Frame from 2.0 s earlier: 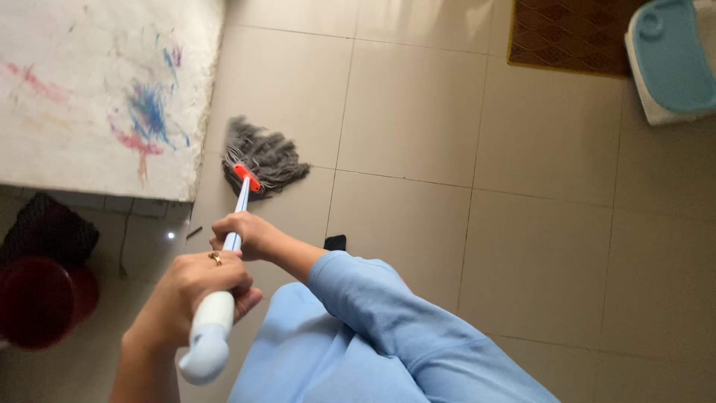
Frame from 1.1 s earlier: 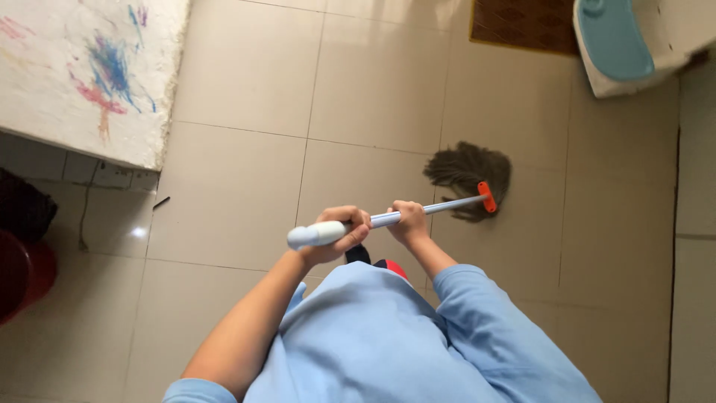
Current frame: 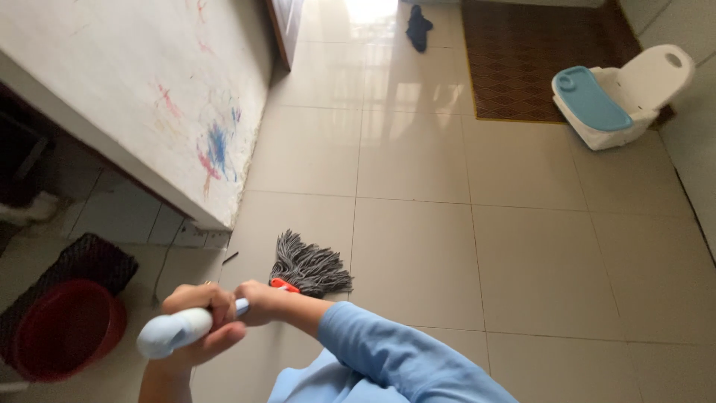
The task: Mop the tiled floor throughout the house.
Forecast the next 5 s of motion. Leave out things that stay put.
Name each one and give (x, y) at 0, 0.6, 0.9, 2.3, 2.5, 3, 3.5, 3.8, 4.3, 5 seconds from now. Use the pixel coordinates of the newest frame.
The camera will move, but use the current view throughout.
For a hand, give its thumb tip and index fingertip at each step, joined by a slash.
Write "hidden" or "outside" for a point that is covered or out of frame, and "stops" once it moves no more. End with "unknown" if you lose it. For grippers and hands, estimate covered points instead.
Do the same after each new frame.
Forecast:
string mop with light blue handle: (280, 287) (460, 334) (518, 383) outside outside outside outside outside outside outside
left hand: (245, 331)/(212, 325) (462, 365)/(442, 361) (459, 356)/(454, 364) outside outside outside outside outside outside outside
right hand: (230, 325)/(232, 315) (429, 332)/(428, 335) (458, 347)/(469, 348) outside outside outside outside outside outside outside

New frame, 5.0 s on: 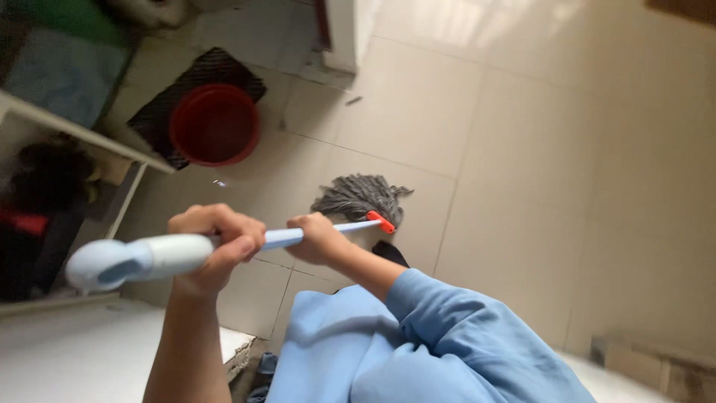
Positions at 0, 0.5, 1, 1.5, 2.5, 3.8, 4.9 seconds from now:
string mop with light blue handle: (340, 227) (478, 284) (437, 295) (342, 328) outside outside outside
left hand: (247, 232)/(236, 243) (429, 259)/(416, 244) (370, 323)/(350, 303) (313, 368)/(290, 364) outside outside outside
right hand: (284, 241)/(293, 239) (425, 250)/(432, 256) (366, 254)/(374, 263) (272, 303)/(276, 298) outside outside outside

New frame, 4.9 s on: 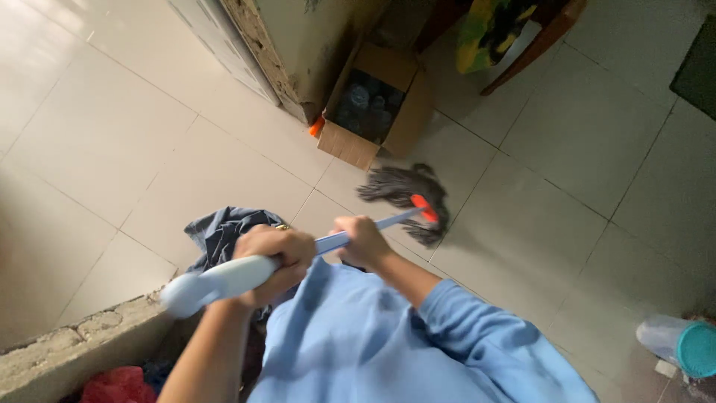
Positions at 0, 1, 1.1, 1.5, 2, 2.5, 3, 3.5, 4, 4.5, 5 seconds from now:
string mop with light blue handle: (383, 224) outside outside outside outside outside (411, 387) (455, 310) outside outside outside
left hand: (306, 267)/(290, 265) outside outside outside outside outside outside outside outside outside outside
right hand: (332, 238)/(339, 236) outside outside outside outside outside outside/(396, 396) (409, 320)/(426, 321) outside outside outside

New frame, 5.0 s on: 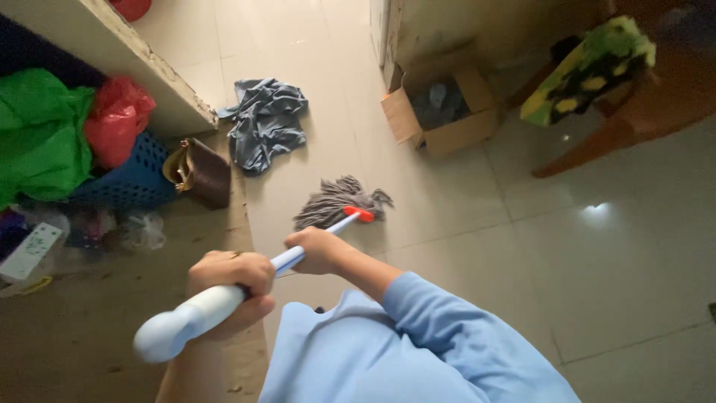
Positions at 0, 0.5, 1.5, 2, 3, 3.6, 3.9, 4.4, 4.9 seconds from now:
string mop with light blue handle: (332, 229) (489, 185) (504, 173) (474, 170) (181, 294) (42, 287) outside outside outside
left hand: (276, 300)/(255, 295) (461, 234)/(464, 228) (477, 220)/(480, 212) (450, 208)/(451, 201) (140, 233)/(122, 233) outside outside outside outside
right hand: (290, 266)/(299, 257) (445, 200)/(455, 203) (445, 196)/(459, 199) (423, 196)/(430, 192) (168, 254)/(158, 235) (57, 307)/(78, 294) outside/(21, 330) outside (5, 292)/(23, 285)

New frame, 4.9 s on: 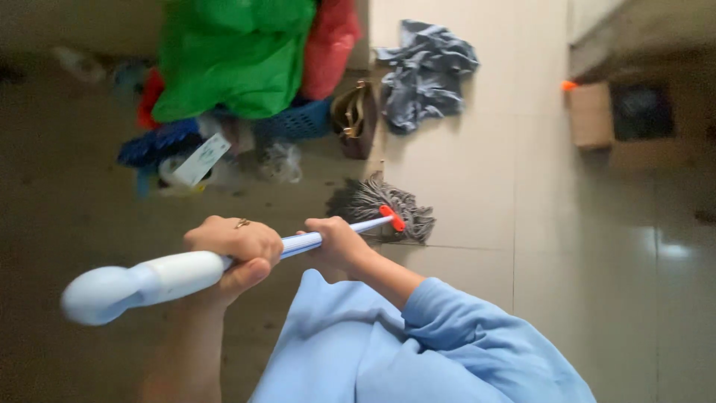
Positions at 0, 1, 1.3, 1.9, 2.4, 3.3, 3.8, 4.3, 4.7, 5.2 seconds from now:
string mop with light blue handle: (356, 228) (251, 324) (255, 346) (498, 397) outside (473, 383) outside (702, 351) outside outside
left hand: (269, 269)/(249, 273) outside outside outside outside outside outside outside outside outside
right hand: (299, 243)/(314, 241) (185, 321)/(200, 321) (188, 348)/(191, 337) (420, 350)/(426, 348) (526, 356)/(532, 357) (402, 371)/(398, 350) outside (615, 333)/(623, 316) (704, 301)/(708, 294) outside

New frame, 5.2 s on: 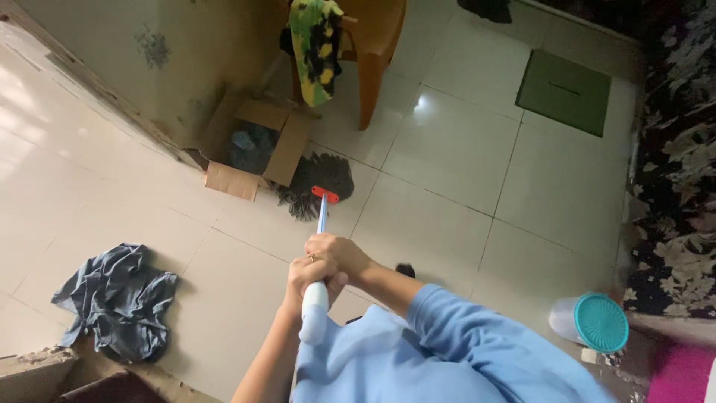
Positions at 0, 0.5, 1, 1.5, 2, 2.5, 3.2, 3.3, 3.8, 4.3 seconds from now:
string mop with light blue handle: (321, 226) (339, 155) (354, 81) (365, 74) (379, 54) (400, 69) (396, 91) (381, 98) (331, 144) (380, 116)
left hand: (347, 273)/(332, 276) (357, 189)/(348, 191) (377, 102)/(372, 106) (394, 92)/(390, 97) (373, 39)/(370, 51) (406, 52)/(387, 67) (379, 102)/(379, 104) (367, 106)/(368, 111) (356, 134)/(348, 143) (364, 135)/(364, 141)
right hand: (310, 266)/(314, 259) (328, 190)/(331, 187) (341, 123)/(345, 126) (350, 113)/(351, 118) (348, 105)/(332, 95) (365, 125)/(357, 116) (358, 138)/(365, 139) (341, 148)/(353, 147) (315, 216)/(311, 210) (359, 163)/(361, 157)

